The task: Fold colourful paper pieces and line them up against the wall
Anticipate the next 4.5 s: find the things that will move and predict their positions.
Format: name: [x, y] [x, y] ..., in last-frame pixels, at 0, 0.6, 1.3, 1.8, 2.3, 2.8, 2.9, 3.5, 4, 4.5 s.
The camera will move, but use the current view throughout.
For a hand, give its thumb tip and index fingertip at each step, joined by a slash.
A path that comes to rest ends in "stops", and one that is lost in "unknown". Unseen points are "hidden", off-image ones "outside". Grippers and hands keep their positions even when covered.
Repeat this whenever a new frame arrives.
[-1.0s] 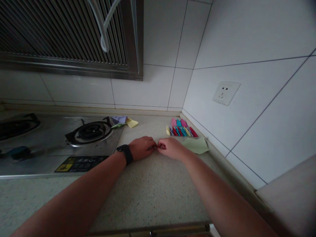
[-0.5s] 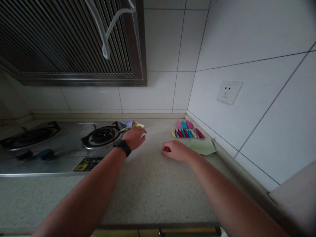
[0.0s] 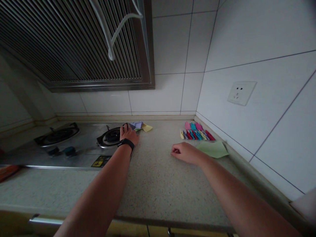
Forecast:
left hand: [137, 135]/[136, 133] [139, 135]/[139, 134] [161, 140]/[163, 140] [165, 139]/[166, 140] stops
right hand: [173, 154]/[174, 155] [173, 154]/[174, 155] [177, 144]/[175, 134] [176, 142]/[175, 141] stops

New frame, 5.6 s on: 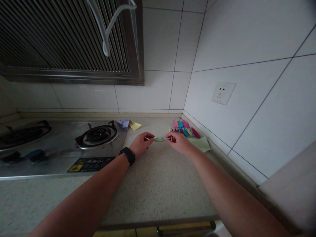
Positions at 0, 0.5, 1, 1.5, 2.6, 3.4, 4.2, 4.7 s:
right hand: [167, 140]/[166, 139] [166, 140]/[166, 139] [166, 142]/[165, 141] [165, 141]/[165, 144] [161, 145]/[161, 146] stops

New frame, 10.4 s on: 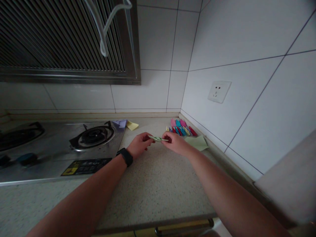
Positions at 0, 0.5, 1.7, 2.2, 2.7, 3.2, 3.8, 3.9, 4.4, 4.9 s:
small folded light green paper: [157, 139] [157, 138] [161, 133] [157, 137] [154, 136] [155, 136] [166, 129] [166, 129] stops
left hand: [154, 140]/[154, 139] [155, 142]/[156, 139] [155, 139]/[154, 135] [152, 134]/[151, 136] [149, 133]/[149, 135] [150, 133]/[149, 135] [154, 141]/[154, 140] [154, 142]/[155, 141] [156, 143]/[156, 145] [157, 145]/[157, 147]
right hand: [163, 142]/[164, 141] [162, 142]/[163, 142] [165, 138]/[167, 138] [164, 141]/[164, 140] [166, 142]/[165, 142] [167, 140]/[166, 140] [170, 134]/[171, 136] stops

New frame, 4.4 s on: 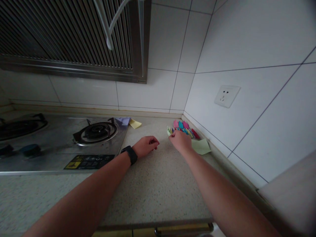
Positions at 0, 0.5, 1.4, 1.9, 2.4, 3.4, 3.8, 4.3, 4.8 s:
large folded pale yellow paper: [135, 123] [135, 123] [135, 123] [135, 123] [135, 123] [140, 123] [144, 126] [160, 138] [166, 141]
left hand: [160, 143]/[159, 145] [160, 145]/[160, 147] [160, 146]/[160, 148] [160, 146]/[160, 149] [159, 147]/[160, 149] [142, 125]/[139, 119] [145, 127]/[144, 122] [149, 131]/[152, 132] [157, 142]/[155, 145]
right hand: [171, 136]/[173, 137] [171, 136]/[173, 137] [172, 136]/[173, 137] [172, 136]/[174, 138] [168, 134]/[171, 139] [163, 144]/[165, 147] [163, 143]/[166, 146] [168, 139]/[164, 141] [168, 134]/[167, 137]

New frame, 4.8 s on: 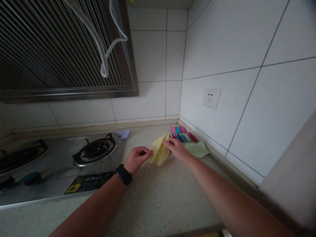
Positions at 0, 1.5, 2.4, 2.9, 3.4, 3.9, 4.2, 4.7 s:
large folded pale yellow paper: [160, 149] [156, 155] [157, 155] [157, 160] [154, 151] [154, 142] [152, 144] [151, 145]
left hand: [153, 152]/[152, 156] [149, 147]/[150, 150] [152, 149]/[152, 154] [154, 152]/[154, 155] [146, 144]/[151, 147] [143, 142]/[147, 139] [146, 145]/[148, 143] [140, 141]/[147, 144]
right hand: [163, 142]/[163, 145] [162, 147]/[162, 148] [161, 148]/[164, 151] [161, 148]/[159, 144] [164, 144]/[165, 142] [165, 143]/[166, 141] [164, 144]/[164, 144] [166, 140]/[163, 142]

